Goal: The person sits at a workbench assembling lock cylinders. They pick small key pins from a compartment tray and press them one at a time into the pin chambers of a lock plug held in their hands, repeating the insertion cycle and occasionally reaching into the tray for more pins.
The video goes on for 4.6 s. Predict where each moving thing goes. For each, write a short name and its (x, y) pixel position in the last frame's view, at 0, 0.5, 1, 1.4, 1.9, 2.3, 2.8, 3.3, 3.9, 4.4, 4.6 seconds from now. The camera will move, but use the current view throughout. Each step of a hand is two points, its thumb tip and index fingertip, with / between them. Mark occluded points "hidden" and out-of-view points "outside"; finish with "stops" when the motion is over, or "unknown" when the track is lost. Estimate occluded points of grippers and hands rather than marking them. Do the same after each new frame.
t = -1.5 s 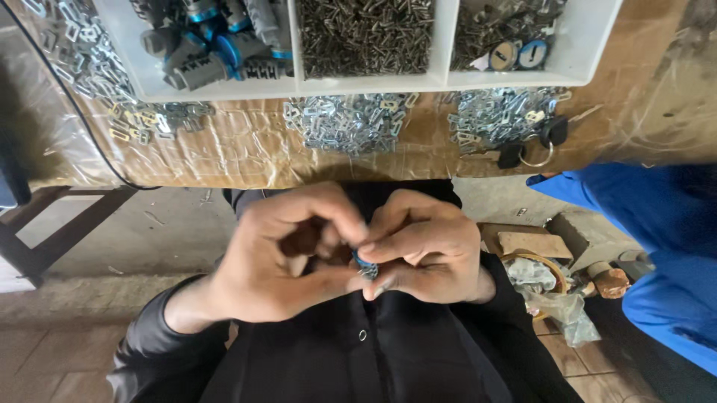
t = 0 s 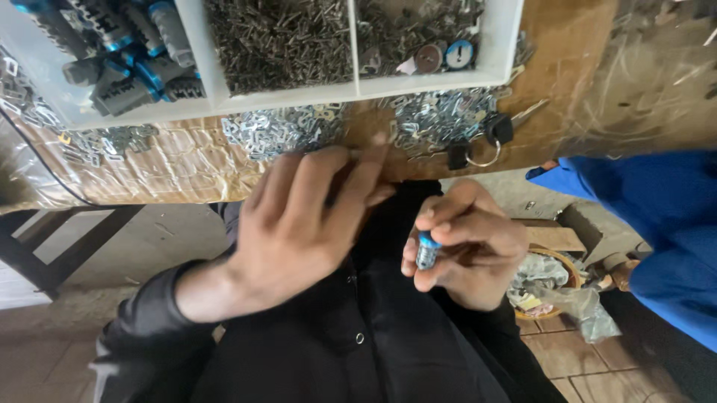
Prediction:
grey lock plug with blue cap: (427, 250) (419, 249) (366, 238) (309, 262) (351, 235) (337, 220) (516, 222) (352, 224) hidden hidden hidden
black-headed keys on a ring: (482, 141) (482, 141) (482, 141) (482, 141) (482, 141) (482, 141) (482, 141) (261, 249) hidden hidden hidden
left hand: (384, 181)/(384, 135) (354, 198)/(371, 167) (324, 253)/(315, 245) (284, 269)/(270, 229) (215, 202)/(199, 189) (305, 237)/(292, 230) (440, 208)/(468, 158) (312, 255)/(275, 238) outside (250, 29)/(230, 8) outside
right hand: (421, 276)/(436, 231) (410, 274)/(428, 231) (370, 262)/(378, 216) (323, 284)/(312, 238) (355, 263)/(352, 215) (336, 257)/(342, 201) (510, 247)/(520, 205) (376, 232)/(367, 207) (357, 150)/(370, 33) outside outside

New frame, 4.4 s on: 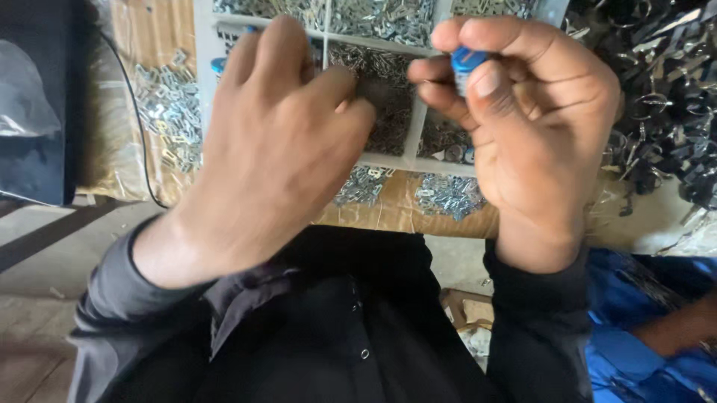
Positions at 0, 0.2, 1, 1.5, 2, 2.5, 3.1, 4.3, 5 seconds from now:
grey lock plug with blue cap: (467, 69) (462, 89) (439, 114) (438, 122) (429, 117) (430, 115) (433, 120) (437, 102) (427, 116)
left hand: (351, 119)/(346, 107) (368, 104)/(378, 82) (406, 125)/(397, 102) (407, 120)/(385, 101) (410, 121)/(381, 101) (402, 121)/(372, 89) (411, 126)/(384, 97) (396, 110)/(402, 90) (401, 119)/(392, 89)
right hand: (477, 78)/(473, 46) (463, 96)/(471, 77) (432, 136)/(458, 83) (423, 135)/(447, 104) (418, 129)/(438, 101) (421, 131)/(442, 100) (417, 131)/(449, 98) (425, 122)/(452, 75) (418, 127)/(437, 98)

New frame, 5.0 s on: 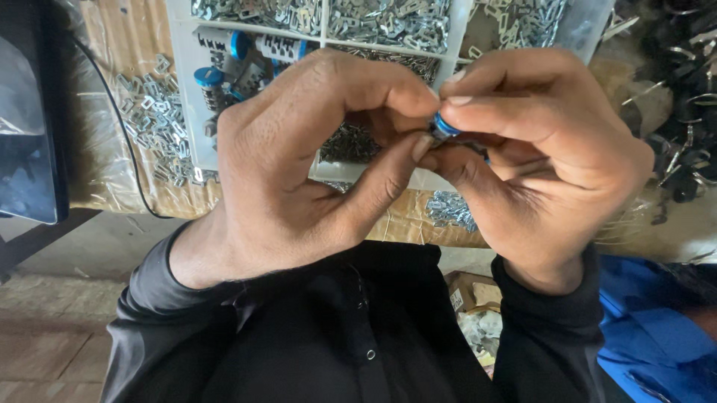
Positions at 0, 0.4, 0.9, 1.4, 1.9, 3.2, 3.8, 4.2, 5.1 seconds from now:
grey lock plug with blue cap: (443, 128) (433, 132) (467, 94) (463, 112) (458, 134) (465, 123) (451, 116) (440, 81) (460, 92)
left hand: (412, 135)/(401, 106) (420, 131)/(403, 97) (394, 106)/(412, 85) (412, 127)/(396, 103) (419, 142)/(394, 133) (422, 133)/(389, 97) (407, 112)/(399, 96) (388, 116)/(392, 101) (388, 132)/(382, 126)
right hand: (431, 137)/(454, 109) (441, 140)/(451, 111) (442, 126)/(495, 58) (447, 130)/(491, 86) (431, 139)/(485, 109) (449, 140)/(500, 101) (442, 131)/(485, 87) (424, 108)/(468, 46) (438, 115)/(481, 52)

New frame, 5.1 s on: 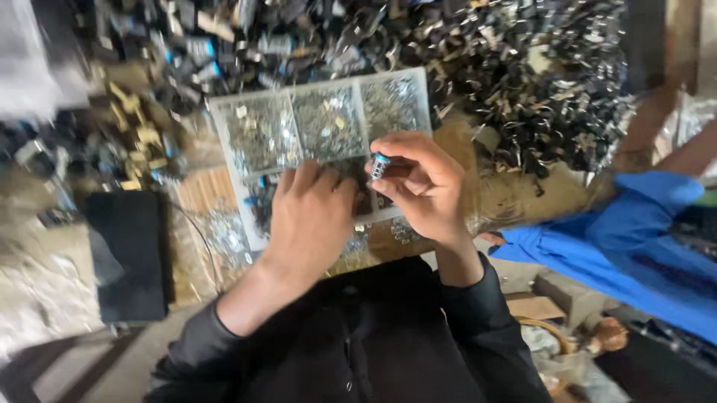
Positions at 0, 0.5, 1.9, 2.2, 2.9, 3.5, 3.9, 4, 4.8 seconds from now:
grey lock plug with blue cap: (380, 167) (375, 180) (443, 308) (434, 292) (515, 261) (467, 263) (401, 313) (393, 310) (387, 292)
black-headed keys on a ring: hidden hidden hidden hidden (470, 219) (433, 237) stops
right hand: (374, 181)/(381, 147) (368, 191)/(377, 166) (433, 320)/(451, 294) (427, 307)/(443, 287) (498, 272)/(529, 251) (459, 278)/(484, 247) (401, 326)/(404, 298) (399, 327)/(399, 301) (390, 310)/(390, 278)

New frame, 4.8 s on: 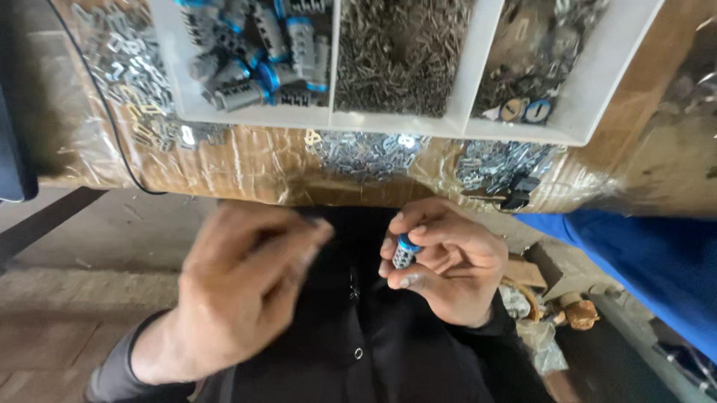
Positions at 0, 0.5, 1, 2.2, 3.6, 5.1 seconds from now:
grey lock plug with blue cap: (404, 251) (376, 269) (439, 268) (409, 256) (426, 268) (470, 278)
left hand: (318, 240)/(323, 227) (361, 281)/(367, 274) (350, 214)/(371, 200) (305, 212)/(309, 209) (326, 210)/(332, 211) (358, 237)/(361, 222)
right hand: (400, 276)/(416, 233) (380, 297)/(388, 260) (430, 294)/(449, 254) (401, 279)/(420, 233) (417, 290)/(435, 250) (464, 304)/(486, 260)

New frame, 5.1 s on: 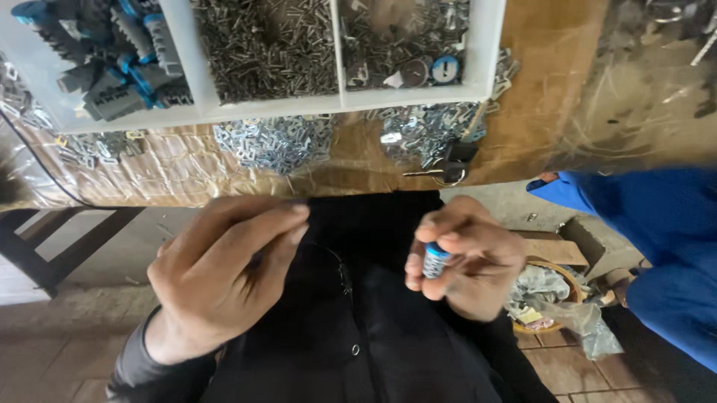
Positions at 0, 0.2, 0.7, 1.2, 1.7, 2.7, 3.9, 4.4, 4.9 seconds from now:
grey lock plug with blue cap: (435, 260) (477, 259) (497, 266) (425, 274) (375, 264) (373, 249) (411, 265) (380, 254) (331, 298)
left hand: (309, 229)/(303, 214) (321, 244)/(320, 226) (327, 229)/(332, 209) (341, 185)/(338, 142) (309, 199)/(321, 186) (347, 261)/(348, 258) (372, 188)/(364, 132) (311, 236)/(319, 228) (319, 294)/(322, 265)
right hand: (433, 288)/(448, 239) (468, 290)/(497, 244) (484, 296)/(524, 253) (416, 296)/(436, 253) (376, 291)/(383, 248) (373, 274)/(379, 229) (403, 290)/(420, 247) (379, 280)/(388, 234) (344, 301)/(339, 266)

